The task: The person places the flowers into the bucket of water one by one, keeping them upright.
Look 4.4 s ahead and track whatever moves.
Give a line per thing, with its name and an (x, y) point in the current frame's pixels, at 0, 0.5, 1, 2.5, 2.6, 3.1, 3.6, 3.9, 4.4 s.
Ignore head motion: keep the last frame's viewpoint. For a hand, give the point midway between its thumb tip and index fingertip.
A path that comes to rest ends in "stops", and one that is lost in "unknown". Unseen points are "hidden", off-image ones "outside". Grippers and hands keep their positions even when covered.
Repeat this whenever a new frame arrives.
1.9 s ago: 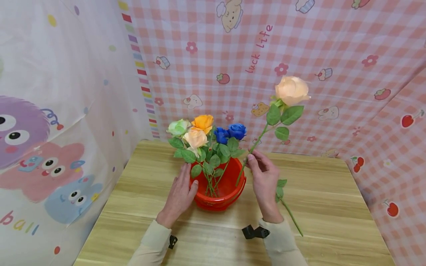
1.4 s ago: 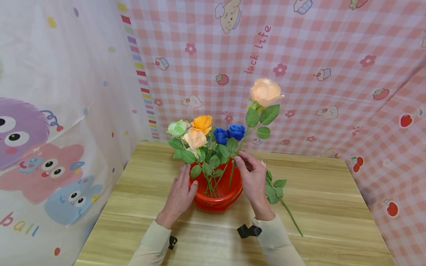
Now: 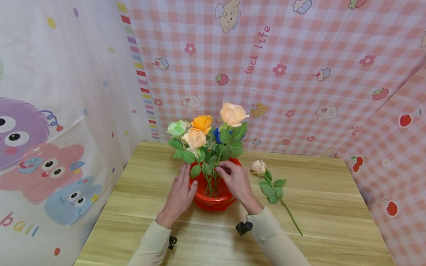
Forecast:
peach rose with leafy stem: (232, 115) (222, 116) (215, 117) (212, 126) stops
right hand: (215, 166) (213, 167) (212, 169) (214, 169) (215, 167) (224, 166) (241, 172) (254, 176) (271, 179)

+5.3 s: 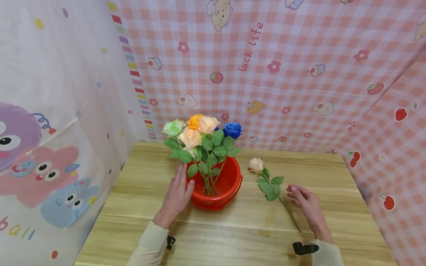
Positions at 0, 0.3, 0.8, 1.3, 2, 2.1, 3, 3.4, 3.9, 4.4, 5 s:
pale peach rose with leafy stem: (256, 166) (256, 166) (256, 166) (256, 166) (256, 167) (255, 167) (262, 160) (264, 155) (264, 148) (265, 140) (266, 128)
right hand: (286, 184) (286, 188) (286, 193) (282, 198) (279, 202) (279, 202) (279, 201) (279, 199) (276, 194) (273, 188) (268, 181)

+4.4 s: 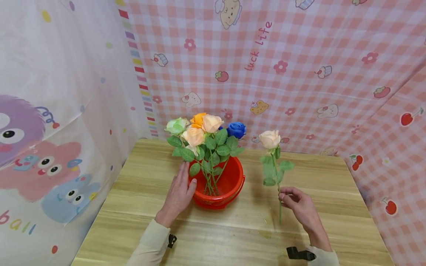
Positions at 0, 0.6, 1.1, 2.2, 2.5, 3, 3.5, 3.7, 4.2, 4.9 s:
pale peach rose with leafy stem: (270, 140) (271, 129) (273, 119) (259, 100) (254, 100) (239, 112) (222, 120) (215, 122) (208, 122) (195, 126)
right hand: (276, 190) (271, 182) (268, 175) (245, 161) (238, 160) (228, 163) (221, 169) (218, 170) (215, 170) (212, 173)

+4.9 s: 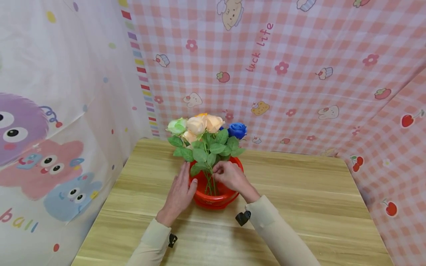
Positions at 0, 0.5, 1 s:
pale peach rose with leafy stem: (196, 126) (201, 130) (206, 136)

